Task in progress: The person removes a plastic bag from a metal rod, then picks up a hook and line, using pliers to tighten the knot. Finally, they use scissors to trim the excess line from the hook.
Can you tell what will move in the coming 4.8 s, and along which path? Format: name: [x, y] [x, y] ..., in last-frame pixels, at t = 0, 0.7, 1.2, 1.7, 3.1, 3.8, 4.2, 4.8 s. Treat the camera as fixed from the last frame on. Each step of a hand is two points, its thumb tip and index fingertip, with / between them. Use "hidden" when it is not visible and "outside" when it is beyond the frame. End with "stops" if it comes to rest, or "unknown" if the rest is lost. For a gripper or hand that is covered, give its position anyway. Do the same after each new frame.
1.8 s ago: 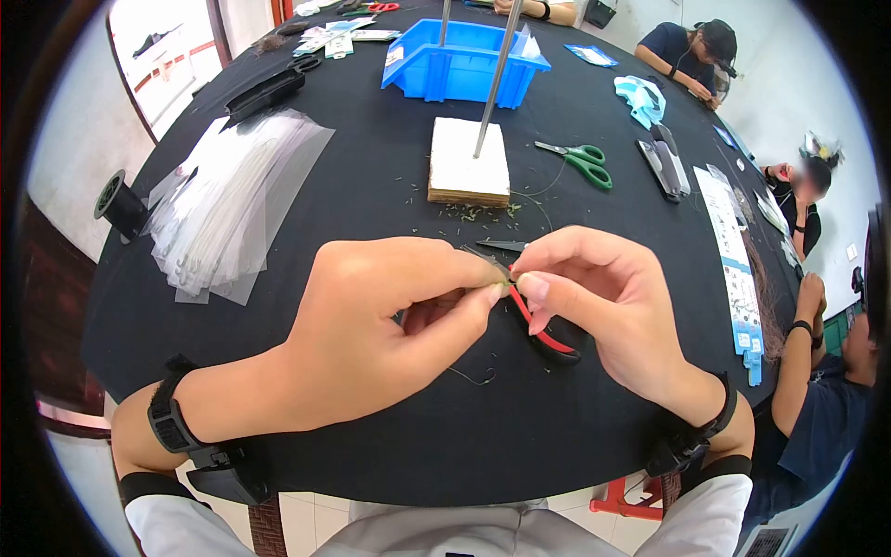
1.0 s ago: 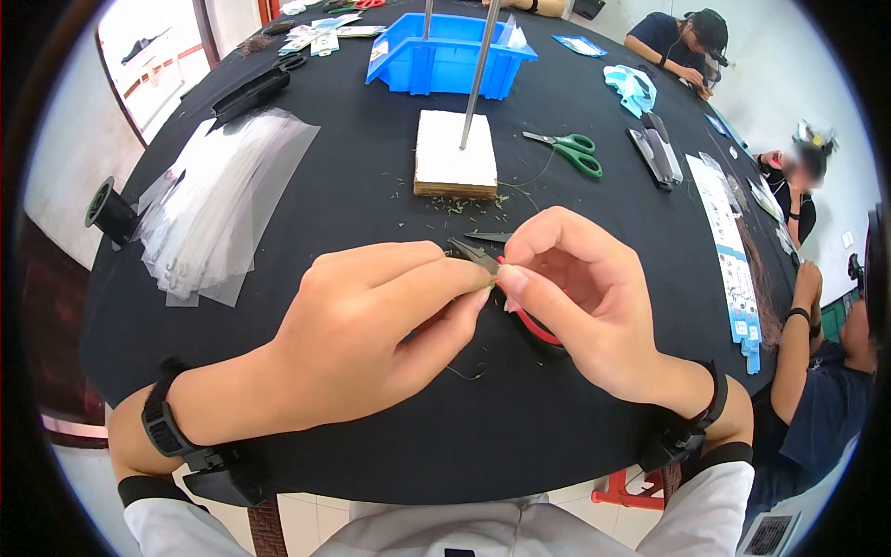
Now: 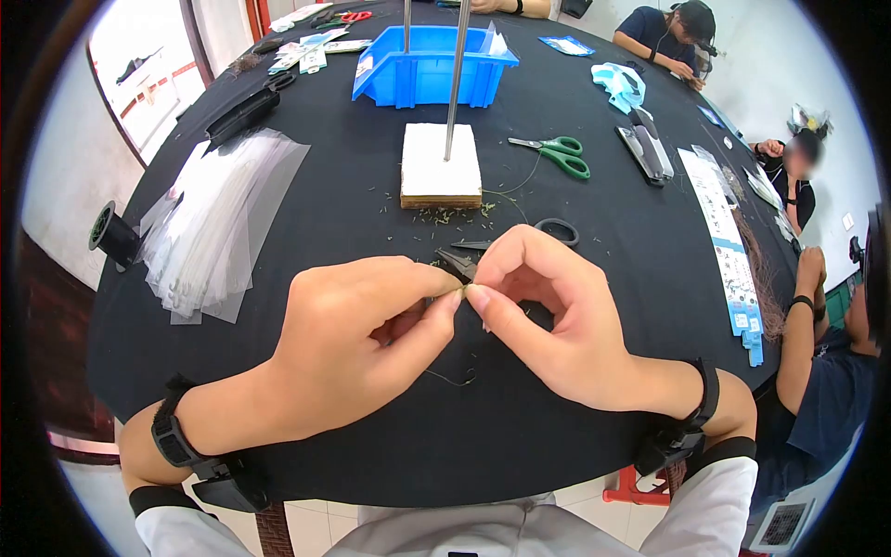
red and black needle-nose pliers: [465, 270] [497, 278] [530, 237] [512, 262] [529, 242] [507, 303] [524, 270] [513, 294]
fishing hook with green line: [464, 290] [439, 249] [422, 232] [425, 237] [469, 298] [481, 321] [413, 218] [444, 254]
left hand: [437, 299]/[442, 293] [421, 251]/[442, 267] [407, 228]/[433, 252] [418, 243]/[436, 258] [455, 305]/[463, 310] [465, 330]/[467, 313] [397, 227]/[401, 224] [423, 263]/[428, 259]
right hand: [473, 299]/[485, 296] [508, 310]/[526, 293] [534, 278]/[526, 250] [528, 298]/[527, 274] [512, 309]/[505, 272] [516, 327]/[522, 306] [522, 314]/[494, 289] [502, 343]/[499, 328]

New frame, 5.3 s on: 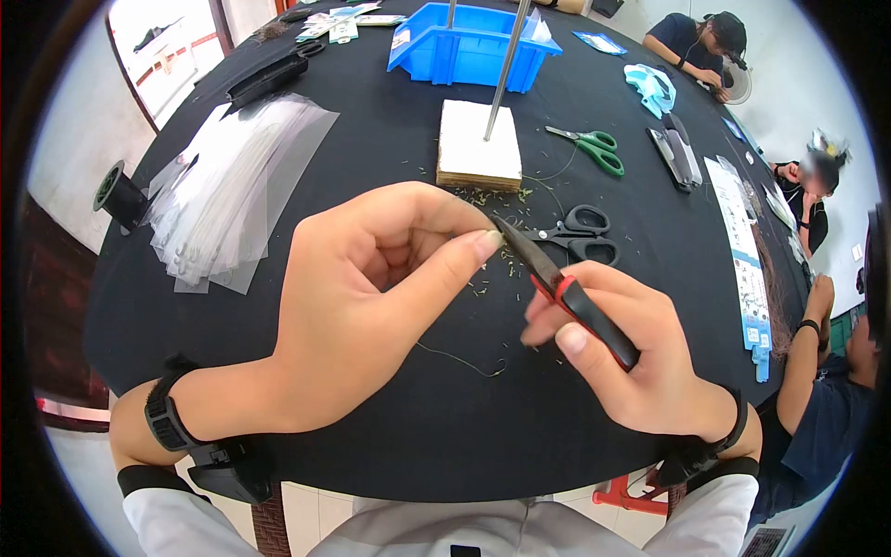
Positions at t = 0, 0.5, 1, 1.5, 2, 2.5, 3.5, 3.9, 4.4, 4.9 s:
red and black needle-nose pliers: [560, 284] [562, 292] [565, 289] [559, 291] [561, 286] [559, 294] [556, 255] [557, 258] [563, 266] [557, 257]
fishing hook with green line: [500, 234] [504, 240] [506, 242] [505, 243] [506, 240] [500, 253] [487, 231] [486, 235] [489, 230] [484, 223]
left hand: [482, 239]/[483, 239] [482, 242]/[483, 247] [484, 251]/[481, 250] [485, 250]/[483, 246] [489, 241]/[483, 244] [486, 249]/[480, 258] [474, 234]/[469, 240] [474, 234]/[468, 245] [474, 231]/[469, 239] [466, 226]/[465, 236]
right hand: [547, 343]/[548, 327] [553, 344]/[551, 342] [560, 332]/[560, 347] [552, 336]/[550, 331] [563, 327]/[545, 339] [550, 330]/[561, 329] [550, 312]/[564, 270] [551, 309]/[570, 274] [554, 306]/[571, 287] [545, 309]/[555, 276]

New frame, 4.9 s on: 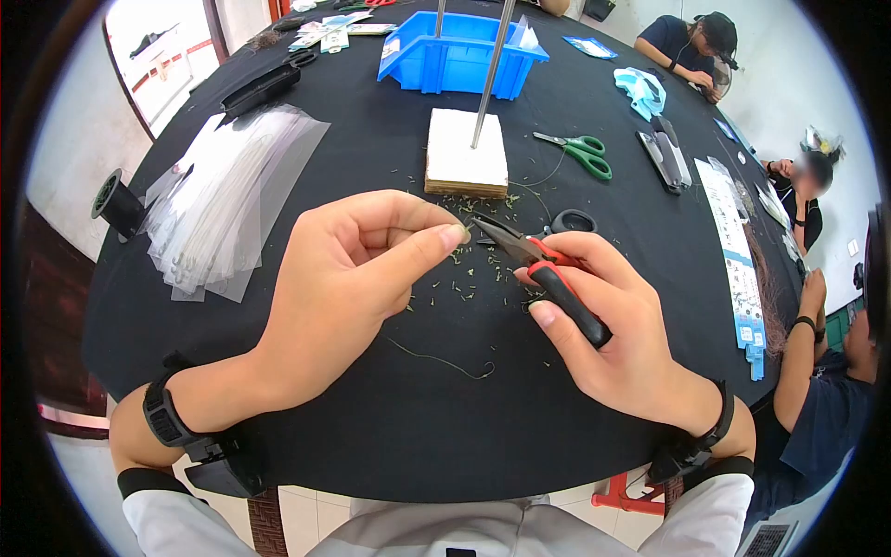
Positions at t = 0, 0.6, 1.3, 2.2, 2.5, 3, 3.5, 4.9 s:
red and black needle-nose pliers: [540, 262] [543, 275] [535, 280] [527, 291] [534, 285] [516, 296] stops
fishing hook with green line: [466, 230] [471, 238] [463, 248] [459, 260] [462, 261] [505, 297] [514, 329] [514, 324]
left hand: [449, 233]/[449, 243] [453, 241]/[454, 251] [450, 255]/[448, 257] [447, 266]/[445, 271] [450, 261]/[448, 269] [484, 299]/[481, 296] [485, 331]/[490, 317] [487, 330]/[486, 321]
right hand: [530, 313]/[539, 280] [535, 315]/[552, 294] [531, 314]/[556, 303] [535, 323]/[552, 311] [529, 322]/[546, 307] [533, 327]/[537, 295] [534, 344]/[525, 340] [532, 331]/[543, 319]

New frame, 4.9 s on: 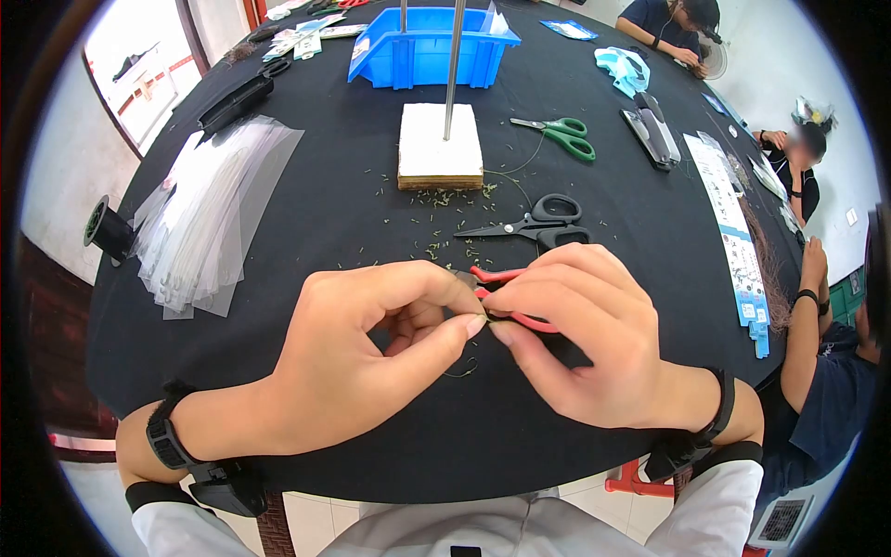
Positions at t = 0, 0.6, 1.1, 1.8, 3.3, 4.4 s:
fishing hook with green line: [489, 319] [489, 323] [489, 327] [487, 327] [488, 335] [428, 238]
left hand: [460, 327]/[459, 318] [468, 333]/[465, 329] [459, 333]/[464, 322] [475, 332]/[472, 328] [461, 341]/[460, 328] [408, 242]/[414, 248]
right hand: [510, 325]/[518, 312] [513, 330]/[516, 323] [510, 334]/[513, 328] [510, 328]/[511, 322] [502, 343]/[503, 332] [507, 318]/[515, 286]

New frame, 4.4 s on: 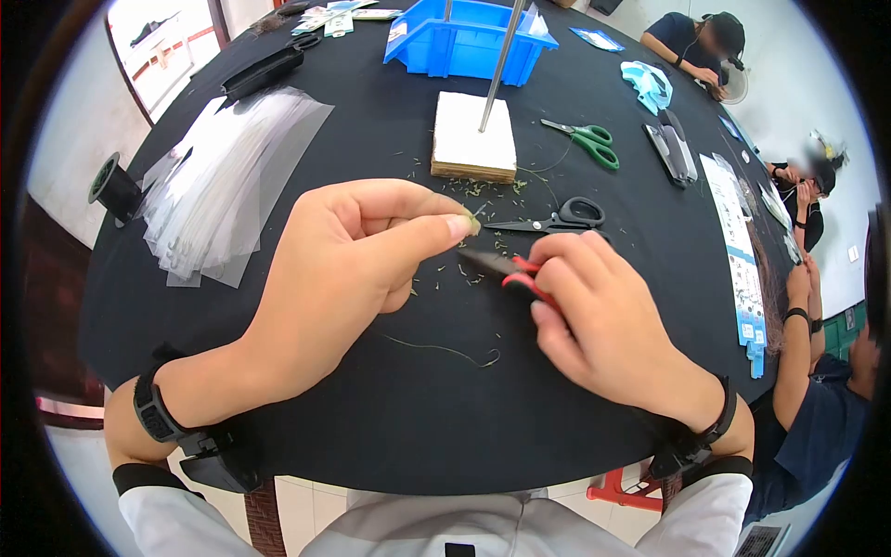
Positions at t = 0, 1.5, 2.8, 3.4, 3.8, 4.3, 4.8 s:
red and black needle-nose pliers: [521, 273] [553, 251] [543, 278] [525, 283] [537, 285] stops
fishing hook with green line: [475, 223] [471, 224] [471, 248] [502, 269] [528, 316] [531, 322] [529, 332]
left hand: [457, 225]/[457, 232] [459, 227]/[467, 236] [459, 258]/[457, 263] [476, 275]/[470, 269] [504, 323]/[503, 305] [501, 332]/[507, 316] [498, 332]/[517, 318]
right hand: [532, 312]/[544, 282] [570, 293]/[569, 243] [545, 312]/[562, 301] [538, 319]/[549, 305] [532, 340]/[534, 321] [552, 329]/[552, 325] [538, 337]/[546, 327]

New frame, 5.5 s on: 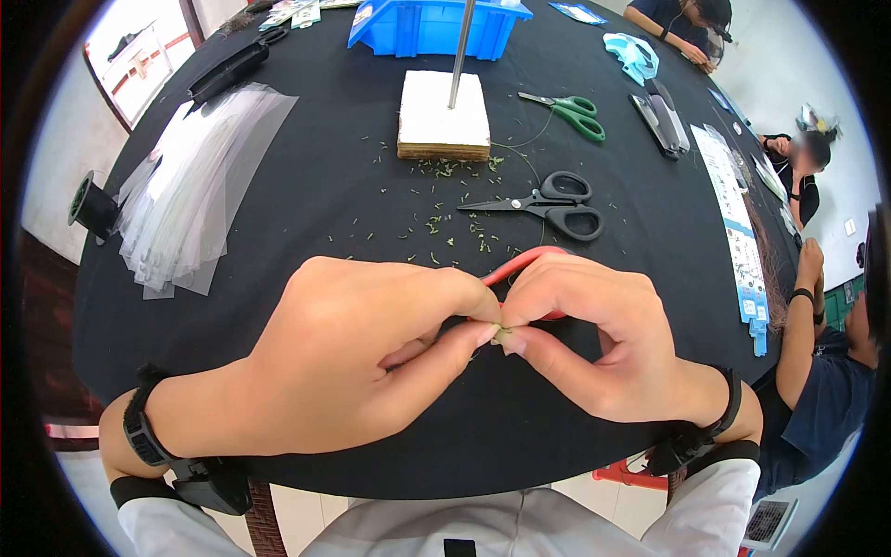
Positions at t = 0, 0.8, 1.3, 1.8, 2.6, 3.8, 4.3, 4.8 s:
right hand: [514, 341]/[515, 333] [520, 341]/[512, 338] [523, 338]/[519, 338] [523, 342]/[519, 339] [521, 346]/[518, 338] [537, 348]/[520, 354] [526, 333]/[520, 329] [522, 324]/[520, 315]

